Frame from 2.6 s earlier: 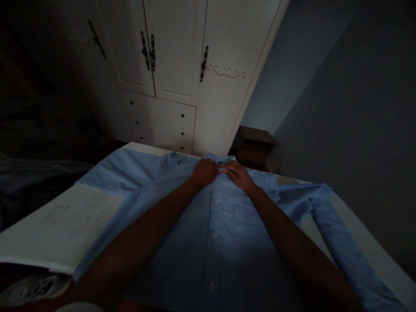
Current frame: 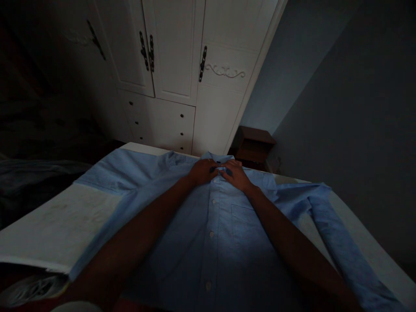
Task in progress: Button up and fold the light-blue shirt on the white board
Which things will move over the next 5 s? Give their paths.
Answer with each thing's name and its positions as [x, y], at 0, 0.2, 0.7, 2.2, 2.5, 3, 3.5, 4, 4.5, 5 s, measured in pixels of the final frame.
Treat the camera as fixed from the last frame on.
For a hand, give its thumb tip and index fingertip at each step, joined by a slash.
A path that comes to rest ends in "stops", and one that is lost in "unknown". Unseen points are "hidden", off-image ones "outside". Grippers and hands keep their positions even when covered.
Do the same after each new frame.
left hand: [218, 171]/[219, 169] [217, 170]/[219, 168] [219, 171]/[222, 163] [218, 170]/[221, 163] [216, 166]/[217, 158] [215, 164]/[213, 157] [217, 165]/[215, 158] [218, 164]/[218, 164] [215, 162]/[215, 164] [215, 165]/[216, 162]
right hand: [219, 171]/[218, 169] [219, 170]/[219, 169] [222, 170]/[220, 169] [224, 168]/[222, 164] [224, 162]/[223, 165] [216, 169]/[217, 167] stops

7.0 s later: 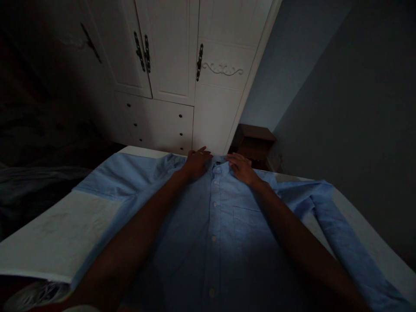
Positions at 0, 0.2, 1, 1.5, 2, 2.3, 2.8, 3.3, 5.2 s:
left hand: [203, 165]/[214, 158] [203, 160]/[212, 155] [205, 153]/[203, 151] [177, 163]/[175, 158] [171, 148]/[165, 154] [186, 156]/[187, 158] [183, 161]/[182, 163] [181, 152]/[181, 152] [154, 153]/[145, 157]
right hand: [230, 163]/[223, 160] [231, 162]/[228, 157] [230, 159]/[233, 155] [256, 175]/[256, 168] unknown

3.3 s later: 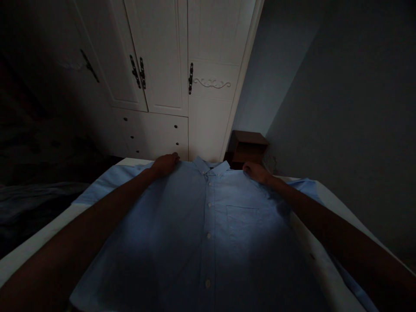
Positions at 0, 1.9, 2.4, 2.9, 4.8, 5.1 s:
light-blue button-up shirt: [209, 235] [207, 231] [204, 231] [196, 230] [198, 224] [201, 224]
left hand: [176, 161]/[177, 160] [151, 163]/[142, 168] [179, 155]/[172, 153] [263, 211]/[258, 197] [259, 207]/[254, 193] [259, 207]/[254, 193]
right hand: [245, 168]/[243, 171] [288, 187]/[284, 180] [321, 212]/[318, 201] [357, 209]/[349, 204] outside outside

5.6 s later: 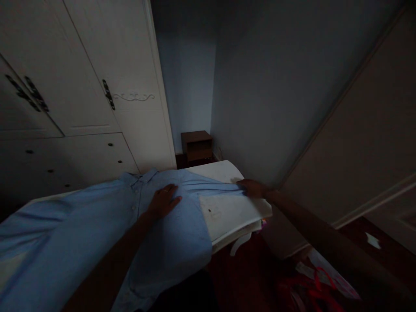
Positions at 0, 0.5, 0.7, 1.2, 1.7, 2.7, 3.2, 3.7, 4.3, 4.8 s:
light-blue button-up shirt: [133, 232] [128, 234] [130, 232] [129, 231] [129, 230] [129, 232] [130, 236] [130, 237] [101, 257] [47, 292]
left hand: [179, 197]/[178, 187] [180, 197]/[179, 187] [180, 197]/[179, 187] [179, 197]/[178, 187] [179, 197]/[178, 187] [180, 199]/[178, 187] [180, 200]/[178, 188] [179, 200]/[177, 194] [178, 217]/[180, 208] [73, 268]/[104, 236]
right hand: [246, 193]/[236, 186] [245, 180]/[240, 179] [248, 201]/[240, 195] [252, 189]/[244, 183] [246, 182]/[251, 187] [257, 183]/[261, 179] [266, 169]/[274, 166] [262, 157]/[280, 159] [213, 154]/[231, 155] [72, 233]/[91, 219]

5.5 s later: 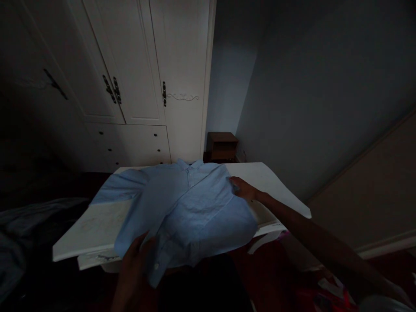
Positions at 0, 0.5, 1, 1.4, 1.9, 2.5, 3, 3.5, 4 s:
light-blue button-up shirt: [183, 213] [183, 211] [184, 207] [183, 206] stops
left hand: [151, 236]/[151, 232] [197, 189]/[192, 184] [221, 162]/[217, 161] [225, 165]/[222, 164] [220, 163]/[221, 164] [222, 163]/[221, 165] [223, 162]/[221, 164] [221, 165]/[224, 164] [219, 162]/[221, 164]
right hand: [234, 192]/[226, 181] [238, 191]/[232, 188] [238, 189]/[236, 190] [237, 188]/[236, 190] [239, 191]/[238, 189] [238, 190]/[235, 189] [241, 192]/[237, 192] [244, 192]/[238, 190] [239, 188]/[236, 189]

